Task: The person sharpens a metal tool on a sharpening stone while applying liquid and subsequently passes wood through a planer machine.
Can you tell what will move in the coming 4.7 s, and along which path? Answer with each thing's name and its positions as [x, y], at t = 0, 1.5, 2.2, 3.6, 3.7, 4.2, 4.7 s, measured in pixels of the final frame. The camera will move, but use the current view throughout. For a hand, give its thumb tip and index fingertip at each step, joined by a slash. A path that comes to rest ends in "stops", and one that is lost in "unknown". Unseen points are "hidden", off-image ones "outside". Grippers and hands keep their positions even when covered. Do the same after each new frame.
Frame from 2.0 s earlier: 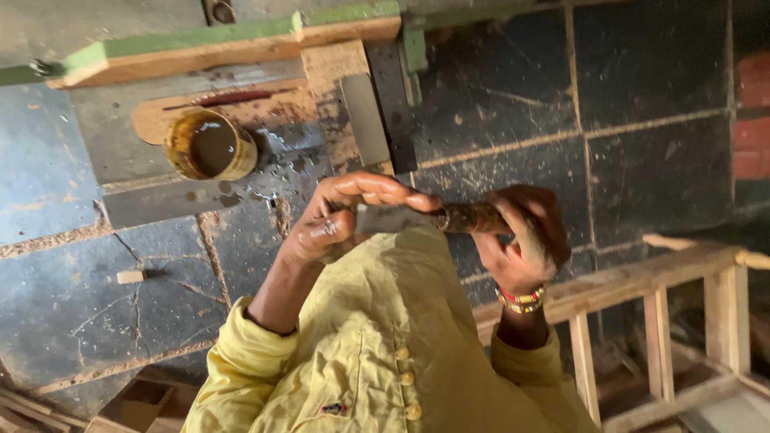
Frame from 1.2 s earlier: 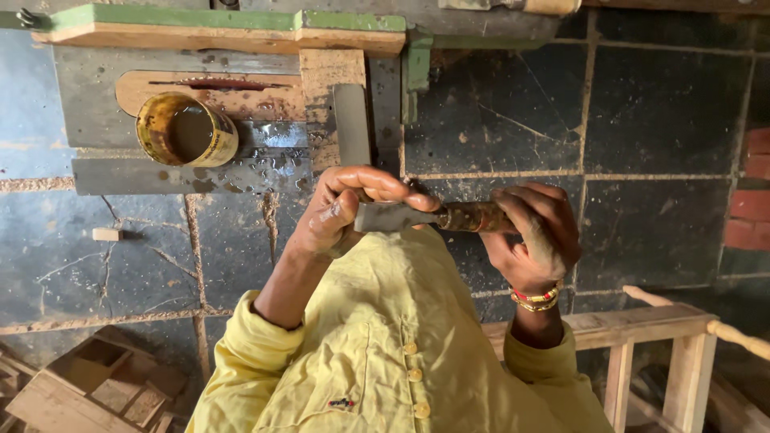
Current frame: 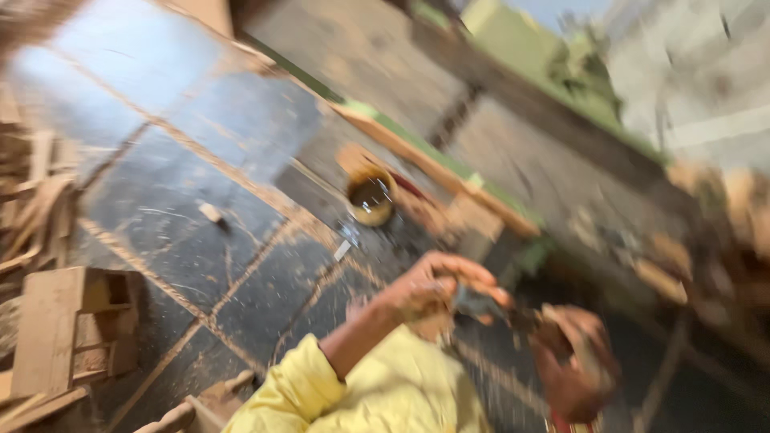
wide metal chisel with dark wooden handle: [519, 316] [520, 300] [521, 298] [522, 285] [523, 286] [521, 287] [532, 300]
left hand: [448, 284]/[489, 281] [449, 274]/[482, 265] [448, 261]/[476, 261] [480, 304]/[469, 242] [478, 302]/[469, 242] [482, 306]/[475, 251] [493, 309]/[491, 255]
right hand: [538, 322]/[550, 309] [536, 312]/[551, 286] [534, 308]/[539, 288] [527, 305]/[539, 285] [529, 305]/[539, 287] [527, 307]/[539, 287] [536, 321]/[547, 301]

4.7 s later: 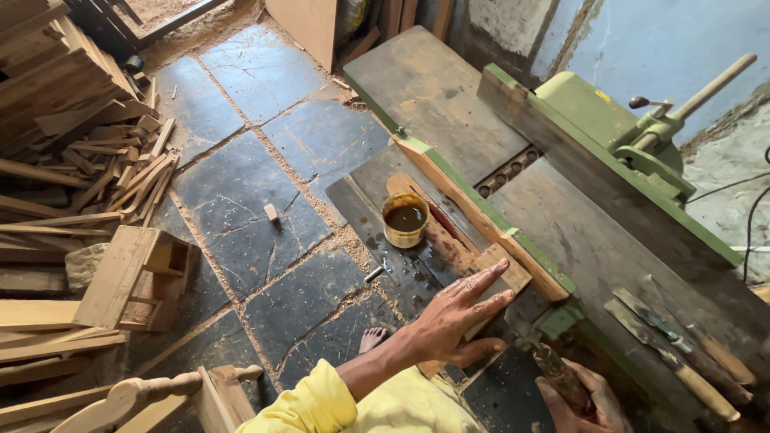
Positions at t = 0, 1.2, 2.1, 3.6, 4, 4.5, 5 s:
wide metal chisel with dark wooden handle: [544, 356] outside outside [562, 367] [567, 365] stops
left hand: [502, 347]/[512, 293] outside/[599, 396] outside/[581, 387] [534, 335]/[532, 267] [535, 337]/[536, 272] [536, 332]/[538, 269] [532, 328]/[540, 267]
right hand: [544, 379]/[560, 362] outside outside [548, 381]/[552, 360] [546, 375]/[550, 354] unknown

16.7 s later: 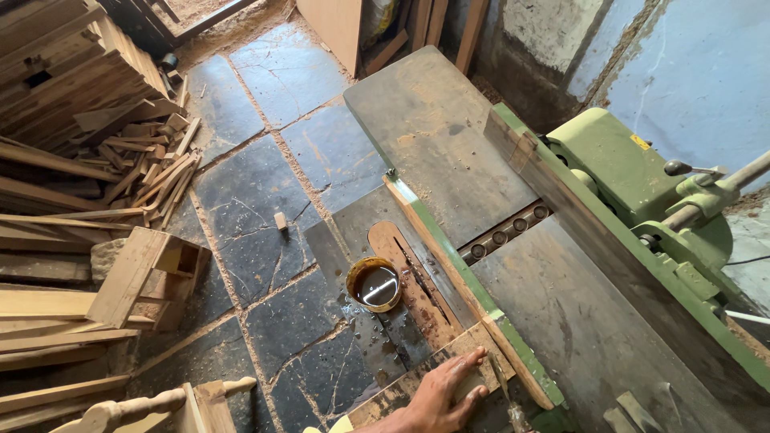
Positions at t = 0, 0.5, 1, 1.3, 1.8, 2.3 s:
wide metal chisel with dark wooden handle: hidden hidden [517, 427] outside outside outside
left hand: [483, 390]/[482, 345] [479, 405]/[483, 356] [473, 428]/[478, 377] [468, 432]/[470, 380] outside/[468, 388] outside/[469, 404]

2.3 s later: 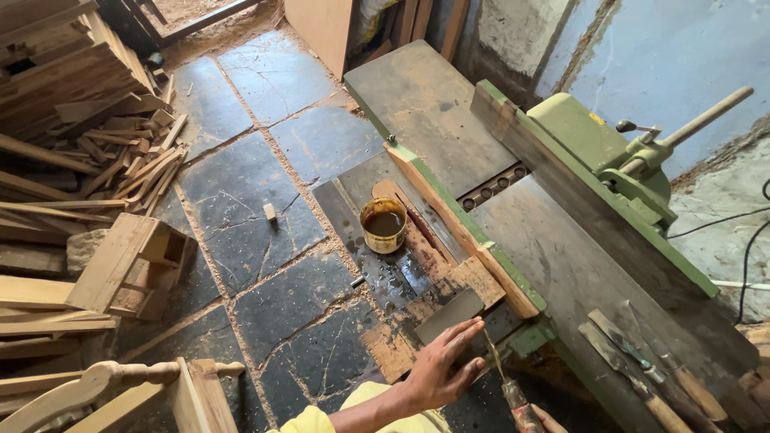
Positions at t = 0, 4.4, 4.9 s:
left hand: [480, 363]/[480, 322] [467, 333]/[469, 295] [466, 331]/[467, 288]

